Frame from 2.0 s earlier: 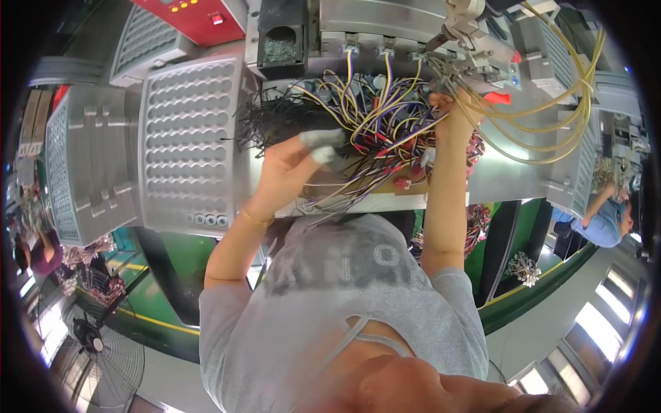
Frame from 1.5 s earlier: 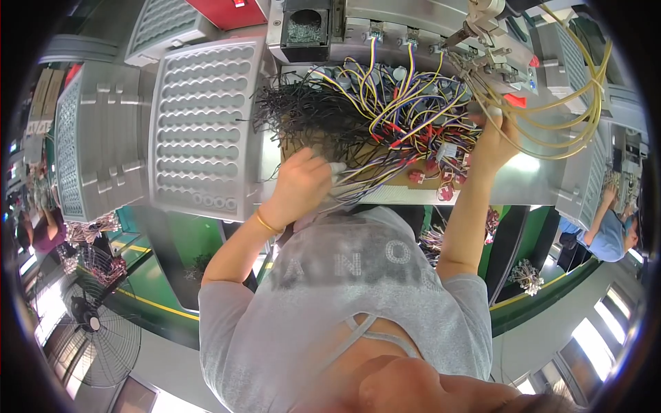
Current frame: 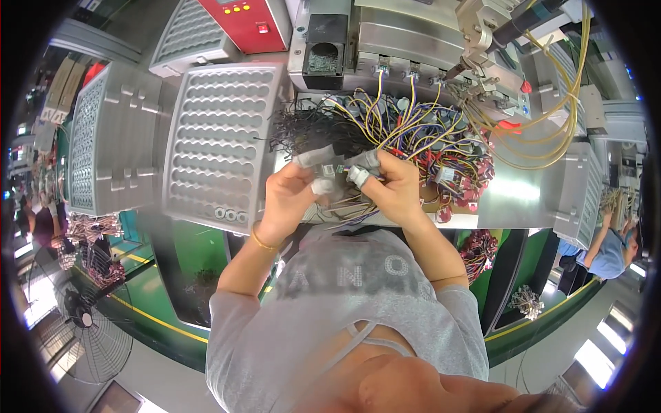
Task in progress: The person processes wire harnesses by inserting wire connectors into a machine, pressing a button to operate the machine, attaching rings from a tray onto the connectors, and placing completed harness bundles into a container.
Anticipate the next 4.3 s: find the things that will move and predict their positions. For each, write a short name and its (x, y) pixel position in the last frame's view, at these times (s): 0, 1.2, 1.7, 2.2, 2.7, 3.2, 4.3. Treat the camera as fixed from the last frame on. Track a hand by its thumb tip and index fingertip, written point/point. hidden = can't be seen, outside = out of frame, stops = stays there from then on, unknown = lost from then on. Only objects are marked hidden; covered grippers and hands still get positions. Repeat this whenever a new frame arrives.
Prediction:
multicolored wire harness: (356, 168) (468, 158) (469, 138) (471, 121) (463, 105) stops
multicolored wire harness: hidden hidden hidden (313, 180) (346, 204) (327, 196) (364, 178)
small metal ring: (328, 169) (486, 145) (484, 122) (473, 103) (463, 89) stops
small metal ring: (220, 213) (220, 213) (220, 213) (220, 213) (219, 214) (217, 215) (347, 178)
left hand: (323, 184)/(321, 152) (410, 186)/(425, 153) (372, 155)/(379, 139) (289, 185)/(296, 169) (305, 213)/(314, 202) (225, 217)/(213, 209) (343, 190)/(345, 157)
right hand: (355, 172)/(353, 166) (485, 140)/(483, 133) (489, 119)/(488, 116) (491, 107)/(483, 106) (378, 199)/(375, 175) (347, 207)/(342, 197) (360, 178)/(363, 177)

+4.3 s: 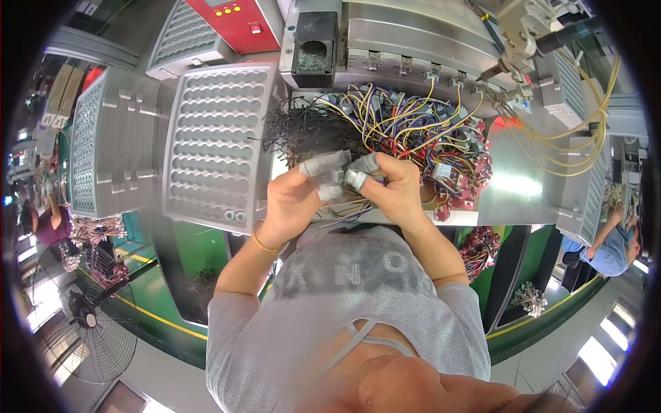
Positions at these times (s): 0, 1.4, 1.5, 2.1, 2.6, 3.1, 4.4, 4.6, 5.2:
multicolored wire harness: (356, 176) (490, 134) (490, 126) (478, 106) hidden hidden hidden hidden hidden
multicolored wire harness: hidden hidden (383, 184) (308, 163) (301, 168) (316, 149) (335, 158) (375, 118) (375, 89)
small metal ring: (338, 177) (492, 108) (489, 102) (479, 91) hidden hidden hidden hidden hidden
small metal ring: (229, 215) (229, 215) (229, 215) hidden hidden (211, 211) (322, 156) (378, 97) (378, 68)
left hand: (335, 189)/(336, 155) (368, 162)/(385, 149) (366, 187)/(380, 173) (284, 169)/(293, 153) (215, 190)/(209, 177) (217, 205)/(211, 195) (319, 159)/(328, 135) (363, 219)/(370, 186) (337, 184)/(344, 175)
right hand: (353, 176)/(356, 175) (504, 110)/(502, 107) (503, 103)/(499, 98) (504, 147)/(499, 136) (313, 178)/(305, 171) (320, 158)/(319, 150) (332, 151)/(326, 147) (376, 96)/(374, 97) (379, 72)/(378, 76)

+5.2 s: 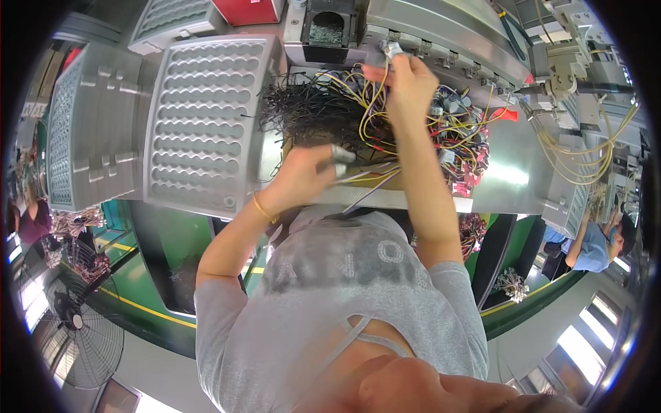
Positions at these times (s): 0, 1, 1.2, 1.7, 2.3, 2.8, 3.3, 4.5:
grey plastic tray with round pockets: (207, 122) (207, 122) (207, 122) (207, 122) (207, 122) (207, 122) (207, 122) (86, 68)
multicolored wire harness: (353, 170) (313, 139) (331, 125) (334, 129) (333, 145) (341, 153) (420, 105) hidden
small metal ring: (230, 200) (230, 200) (230, 200) (221, 201) (305, 147) (326, 155) (427, 84) hidden
left hand: (337, 168)/(345, 157) (249, 153)/(245, 133) (200, 188)/(192, 178) (227, 202)/(219, 197) (302, 159)/(298, 128) (319, 158)/(324, 135) (373, 144)/(376, 113) (106, 86)/(89, 78)
right hand: (392, 52)/(388, 57) (317, 151)/(323, 143) (331, 136)/(340, 130) (330, 137)/(322, 129) (330, 148)/(329, 142) (341, 159)/(340, 154) (426, 89)/(421, 89) (467, 125)/(464, 117)

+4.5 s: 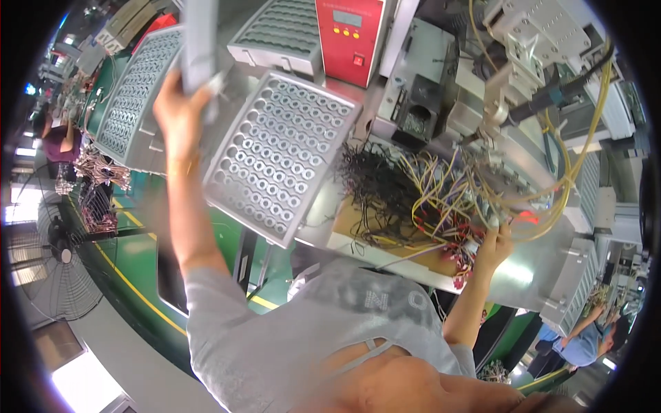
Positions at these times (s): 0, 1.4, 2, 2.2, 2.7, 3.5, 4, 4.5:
grey plastic tray with round pockets: (200, 46) (279, 29) stops
multicolored wire harness: hidden (398, 263) (418, 227) (424, 221) (433, 229) (445, 232) (485, 214) (475, 194)
small metal ring: hidden (276, 92) (406, 220) (413, 217) (425, 227) (443, 225) (504, 201) (490, 176)
left hand: (220, 78)/(203, 59) (273, 91)/(275, 84) (396, 225)/(405, 206) (401, 225)/(408, 199) (408, 233)/(421, 206) (427, 222)/(438, 207) (425, 220)/(442, 207) (394, 237)/(407, 217)
right hand: (494, 222)/(493, 214) (395, 273)/(394, 270) (413, 227)/(414, 218) (420, 222)/(421, 219) (423, 229)/(426, 226) (434, 225)/(429, 217) (504, 200)/(499, 204) (492, 175)/(487, 173)

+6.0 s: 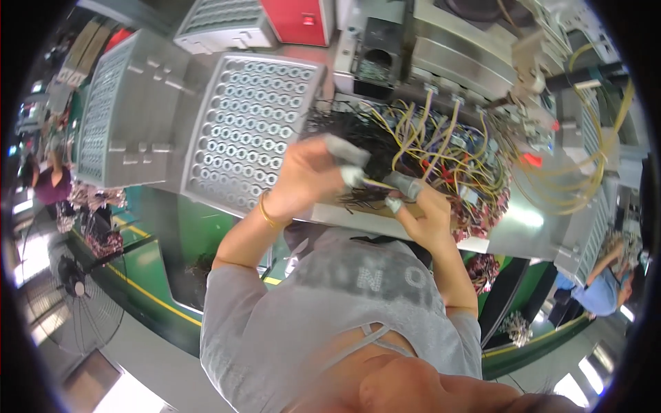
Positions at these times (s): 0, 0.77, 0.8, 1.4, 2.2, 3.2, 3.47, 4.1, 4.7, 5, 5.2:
multicolored wire harness: (377, 184) (365, 141) (365, 141) (365, 141) (399, 130) (355, 165) (363, 169) (376, 173) (492, 154) (496, 146) (496, 143)
small metal ring: hidden (242, 63) (239, 66) (259, 107) (306, 159) (320, 171) (328, 171) (360, 172) (504, 137) (504, 130) (502, 124)
bundle of black-ended wires: (353, 134) (353, 134) (353, 134) (353, 134) (353, 134) (353, 134) (353, 134) (353, 134) (344, 141) (362, 142) (367, 132)
left hand: (349, 170)/(354, 153) (250, 66)/(238, 66) (249, 67)/(237, 67) (255, 115)/(259, 96) (314, 164)/(315, 140) (333, 179)/(335, 147) (337, 182)/(338, 149) (353, 173)/(362, 159) (335, 199)/(348, 162) (344, 139)/(357, 124) (356, 111)/(362, 104)
right hand: (395, 202)/(397, 179) (544, 159)/(553, 149) (544, 159)/(552, 149) (478, 195)/(485, 180) (397, 138)/(390, 125) (360, 175)/(353, 156) (361, 177)/(362, 172) (373, 184)/(373, 179) (502, 140)/(500, 144) (507, 132)/(497, 127) (509, 135)/(500, 133)

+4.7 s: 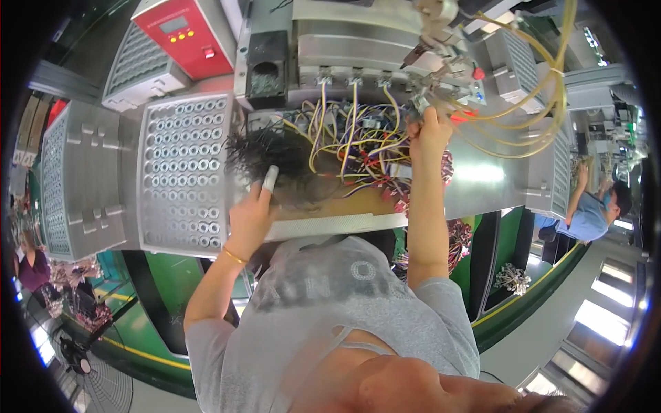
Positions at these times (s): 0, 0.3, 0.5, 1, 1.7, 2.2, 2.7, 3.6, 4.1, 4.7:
multicolored wire harness: (418, 124) (420, 115) (418, 112) (417, 103) (417, 103) (417, 103) (417, 103) (417, 103) (417, 103) hidden
multicolored wire harness: hidden (276, 195) (276, 195) (272, 208) (312, 170) (329, 182) (349, 181) (427, 123) (424, 109) hidden
small metal ring: (422, 103) (421, 96) (417, 91) (415, 88) (415, 88) (415, 88) (415, 88) hidden hidden hidden
small metal ring: hidden hidden hidden (231, 107) (227, 137) (311, 181) (331, 181) (430, 106) (422, 94) hidden
bundle of black-ended wires: (271, 155) (283, 151) (287, 141) (271, 145) stops
left hand: (276, 212)/(277, 174) (266, 153)/(273, 135) (274, 123)/(276, 115) (232, 120)/(238, 105) (227, 141)/(227, 123) (311, 196)/(314, 163) (324, 187)/(330, 170) (343, 159)/(354, 146) (343, 158)/(354, 146) (340, 155)/(349, 144)
right hand: (427, 107)/(425, 112) (429, 98)/(418, 96) (431, 100)/(423, 100) (277, 212)/(277, 203) (323, 173)/(320, 166) (327, 181)/(327, 177) (339, 189)/(341, 187) (434, 108)/(437, 112) (448, 106)/(445, 111) (483, 140)/(488, 142)

